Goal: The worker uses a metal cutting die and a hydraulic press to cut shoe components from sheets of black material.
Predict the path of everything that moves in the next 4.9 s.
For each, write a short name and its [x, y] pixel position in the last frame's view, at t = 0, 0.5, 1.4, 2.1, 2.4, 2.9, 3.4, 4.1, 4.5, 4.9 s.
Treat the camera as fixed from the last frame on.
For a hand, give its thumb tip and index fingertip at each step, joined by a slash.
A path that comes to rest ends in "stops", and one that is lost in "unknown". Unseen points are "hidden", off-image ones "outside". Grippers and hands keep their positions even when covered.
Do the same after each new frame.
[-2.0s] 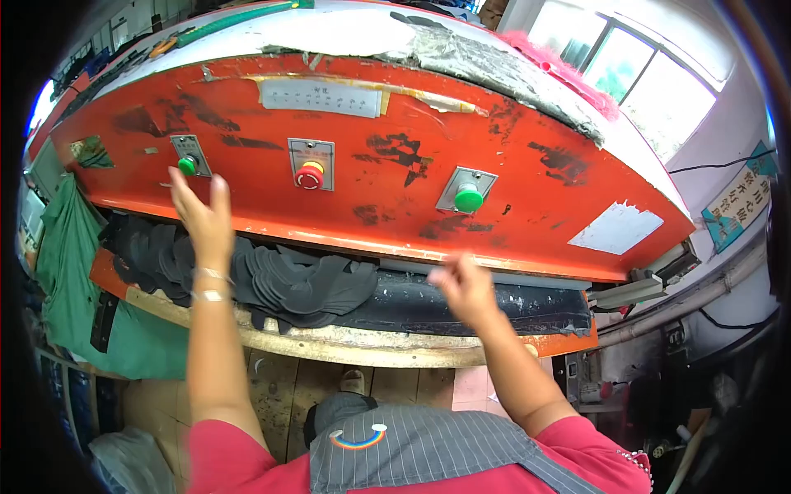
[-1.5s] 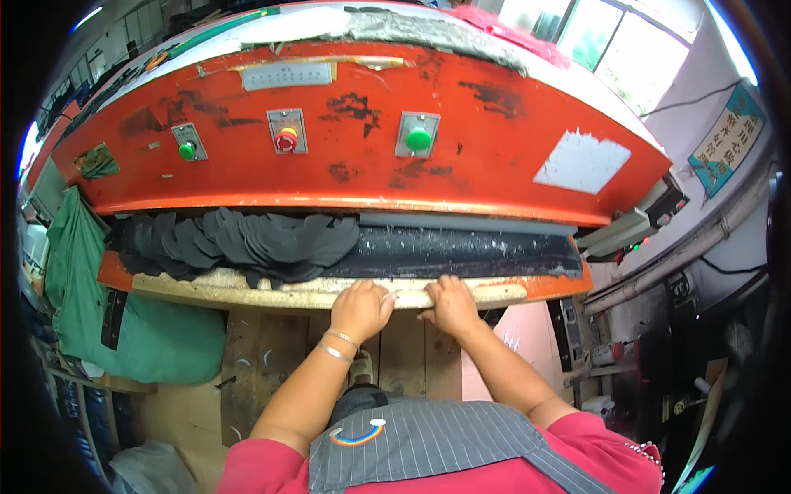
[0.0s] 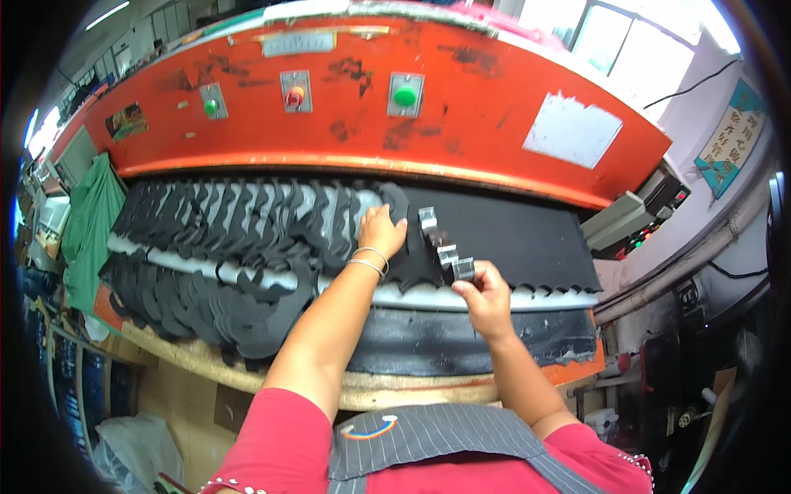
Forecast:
metal cutting die: [444, 246] [458, 229] [461, 228] [464, 303] [525, 266] [441, 244] [440, 240] [423, 227] [424, 227] [418, 207]
sliding press table with wooden handle: [350, 346] [350, 346] [350, 346] [350, 346] [350, 346] [350, 346] [350, 346] [350, 346] [340, 331] [338, 261]
layered black material sheet: [358, 235] [358, 235] [358, 235] [358, 235] [358, 235] [358, 235] [358, 235] [358, 235] [357, 241] [348, 256]
curved black cut pieces: [395, 228] [403, 225] [323, 314] [284, 370] [284, 370] hidden hidden hidden hidden hidden
curved black cut pieces: hidden hidden hidden [414, 293] [314, 320] [340, 359] [280, 316] [303, 304] hidden hidden
left hand: [402, 222]/[385, 206] [408, 217]/[388, 215] [315, 338]/[302, 284] [427, 293]/[436, 298] [187, 300]/[220, 325] [301, 384]/[284, 377] [243, 313]/[223, 296] [405, 297]/[401, 273] [406, 296]/[402, 270] [296, 183]/[266, 164]
right hand: [454, 284]/[460, 278] [438, 281]/[443, 272] [445, 275]/[451, 267] [493, 298]/[485, 296] [582, 285]/[575, 274] [433, 295]/[438, 288] [427, 295]/[446, 275] [418, 287]/[435, 264] [418, 286]/[437, 262] [421, 214]/[443, 170]

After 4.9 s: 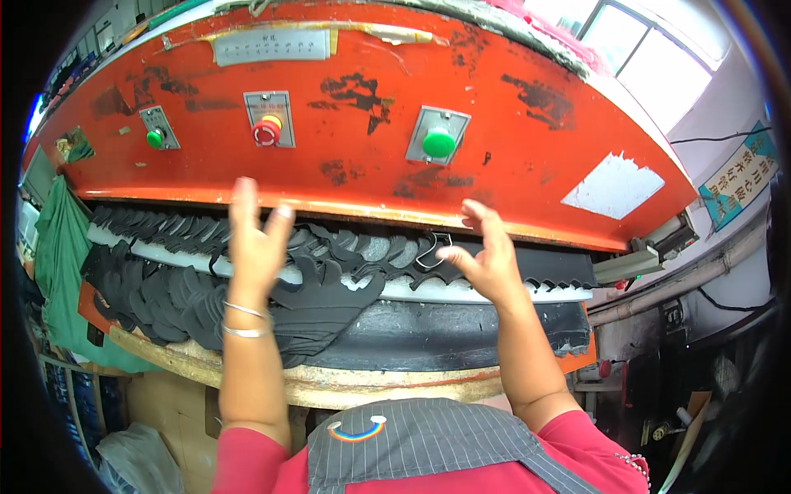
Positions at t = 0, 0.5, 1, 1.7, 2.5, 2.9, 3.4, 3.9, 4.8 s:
metal cutting die: [434, 247] hidden hidden [431, 271] [478, 333] [528, 362] [475, 429] [555, 350] [555, 350]
sliding press table with wooden handle: [340, 342] [340, 342] [344, 290] [336, 376] stops
curved black cut pieces: hidden hidden hidden hidden [469, 345] [466, 352] [324, 389] [301, 439] [331, 412]
curved black cut pieces: hidden hidden hidden hidden hidden hidden [445, 322] [445, 322] [360, 482]
left hand: [286, 209]/[248, 180] [186, 181]/[161, 159] [418, 350]/[412, 327] [425, 358]/[408, 329] [490, 378]/[467, 324] [422, 337]/[445, 346] [241, 393]/[267, 391] [229, 427]/[241, 422] [317, 403]/[288, 379]
right hand: [437, 258]/[467, 203] [439, 201]/[459, 198] [443, 355]/[449, 325] [432, 322]/[430, 304] [491, 367]/[494, 363] [563, 376]/[558, 369] [537, 439]/[535, 426] [460, 353]/[470, 337] outside

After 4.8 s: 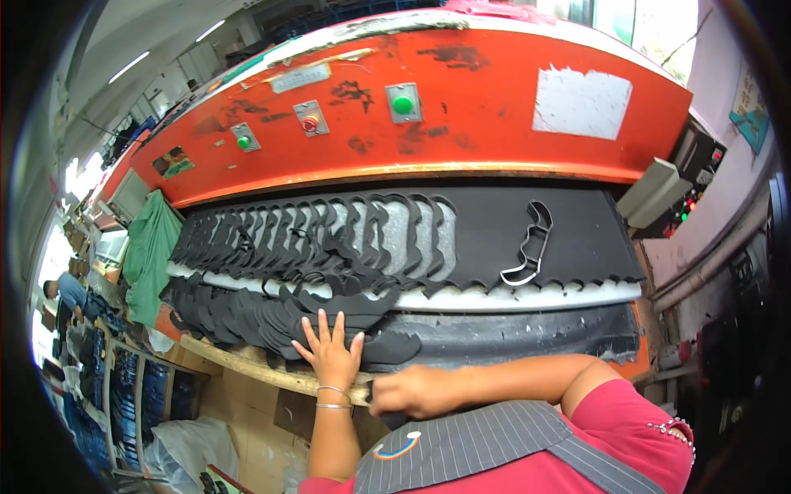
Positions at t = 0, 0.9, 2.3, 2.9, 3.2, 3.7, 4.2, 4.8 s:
metal cutting die: [533, 245] [524, 238] hidden hidden hidden [462, 214] [472, 219] [514, 321]
sliding press table with wooden handle: [395, 345] [395, 345] [395, 345] [386, 303] [398, 286] [400, 310] [410, 355] [410, 355]
curved black cut pieces: [381, 401] [349, 352] hidden hidden hidden hidden hidden hidden
left hand: [362, 337]/[340, 316] [454, 284]/[449, 269] [250, 192]/[230, 195] [342, 248]/[346, 242] [437, 302]/[425, 294] [442, 323]/[433, 319] [453, 305]/[436, 271] [443, 320]/[464, 332]
right hand: [399, 414]/[380, 411] [503, 287]/[527, 272] [415, 174]/[430, 147] [421, 292]/[433, 277] [475, 323]/[470, 290] [468, 323]/[469, 309] [487, 239]/[490, 238] [546, 332]/[545, 324]

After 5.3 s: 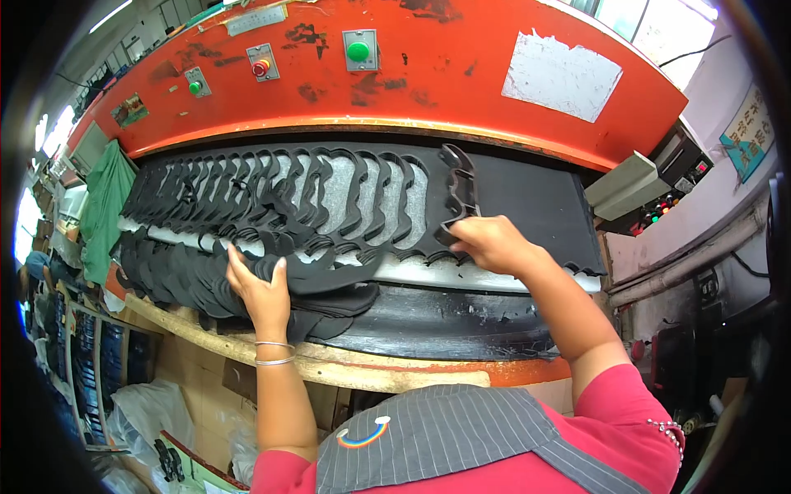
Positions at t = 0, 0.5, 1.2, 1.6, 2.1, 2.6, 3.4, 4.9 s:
metal cutting die: [460, 191] [442, 199] [439, 200] hidden hidden hidden [441, 190] [460, 206]
sliding press table with wooden handle: [352, 324] [352, 324] [322, 291] [290, 186] [326, 219] [350, 221] [349, 339] [349, 339]
layered black material sheet: [358, 200] [358, 200] [342, 208] hidden hidden hidden [351, 216] [351, 216]
left hand: [271, 258]/[248, 247] [423, 270]/[421, 243] [404, 234]/[379, 192] [172, 138]/[152, 134] [288, 201]/[293, 195] [393, 258]/[380, 255] [416, 291]/[405, 259] [262, 271]/[237, 258]
right hand: [456, 246]/[461, 239] [438, 267]/[452, 209] [432, 238]/[453, 180] [327, 104]/[348, 78] [385, 253]/[396, 237] [439, 283]/[444, 256] [457, 219]/[459, 215] [459, 261]/[465, 253]

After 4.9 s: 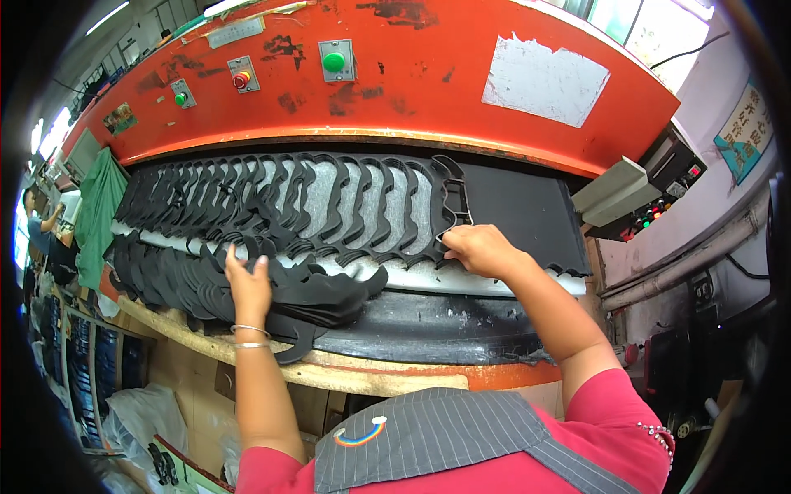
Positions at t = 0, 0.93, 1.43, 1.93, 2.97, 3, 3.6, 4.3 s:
metal cutting die: [452, 201] [458, 216] hidden hidden [456, 181] [456, 181] [494, 184] [518, 270]
sliding press table with wooden handle: [340, 327] [338, 323] [325, 231] [325, 231] [366, 267] [364, 316] stops
layered black material sheet: [346, 210] [355, 219] [370, 200] stops
curved black cut pieces: [319, 287] [339, 228] [339, 228] [339, 228] [339, 228] [339, 228] [339, 228] hidden
curved black cut pieces: hidden hidden hidden hidden hidden hidden [481, 198] [385, 280]
left hand: [259, 258]/[235, 245] [439, 281]/[432, 246] [247, 146]/[222, 144] [219, 121]/[209, 119] [421, 273]/[414, 271] [427, 268]/[421, 264] [467, 270]/[443, 222] [316, 246]/[334, 258]
right hand: [448, 254]/[455, 247] [451, 266]/[464, 216] [394, 186]/[408, 135] [341, 147]/[355, 134] [446, 257]/[447, 244] [452, 234]/[453, 223] [522, 226]/[524, 210] [541, 326]/[542, 314]

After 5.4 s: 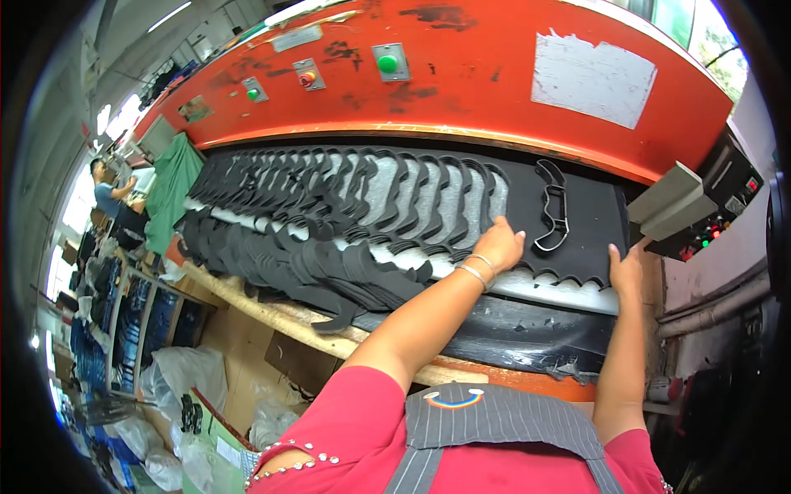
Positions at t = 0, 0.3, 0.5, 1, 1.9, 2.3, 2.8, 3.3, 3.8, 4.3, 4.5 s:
metal cutting die: [554, 205] [554, 205] [554, 205] [524, 193] [507, 173] hidden hidden hidden [526, 176] [562, 203] [544, 284]
sliding press table with wooden handle: [395, 311] [395, 311] [395, 311] [395, 311] [383, 281] [374, 175] [396, 211] [411, 230] [393, 321] stops
layered black material sheet: [408, 200] [423, 202] [427, 198] [425, 197] [409, 222] [414, 208] stops
curved black cut pieces: hidden hidden hidden hidden hidden hidden hidden hidden hidden [531, 219] [515, 302]
left hand: [520, 234]/[500, 228] [522, 227]/[499, 222] [519, 240]/[501, 226] [502, 256]/[496, 244] [471, 209]/[460, 183] [246, 129]/[223, 132] [314, 158]/[316, 158] [449, 250]/[437, 249] [491, 270]/[486, 251] [517, 296]/[498, 248] [549, 336]/[520, 285]
right hand: [612, 250]/[639, 240] [605, 233]/[614, 250] [574, 241]/[598, 216] [511, 259]/[527, 241] [516, 240]/[532, 201] [374, 127]/[389, 101] [410, 221]/[423, 209] [462, 279]/[470, 257] [509, 235]/[510, 228] [565, 235]/[565, 229] [531, 309]/[534, 303]

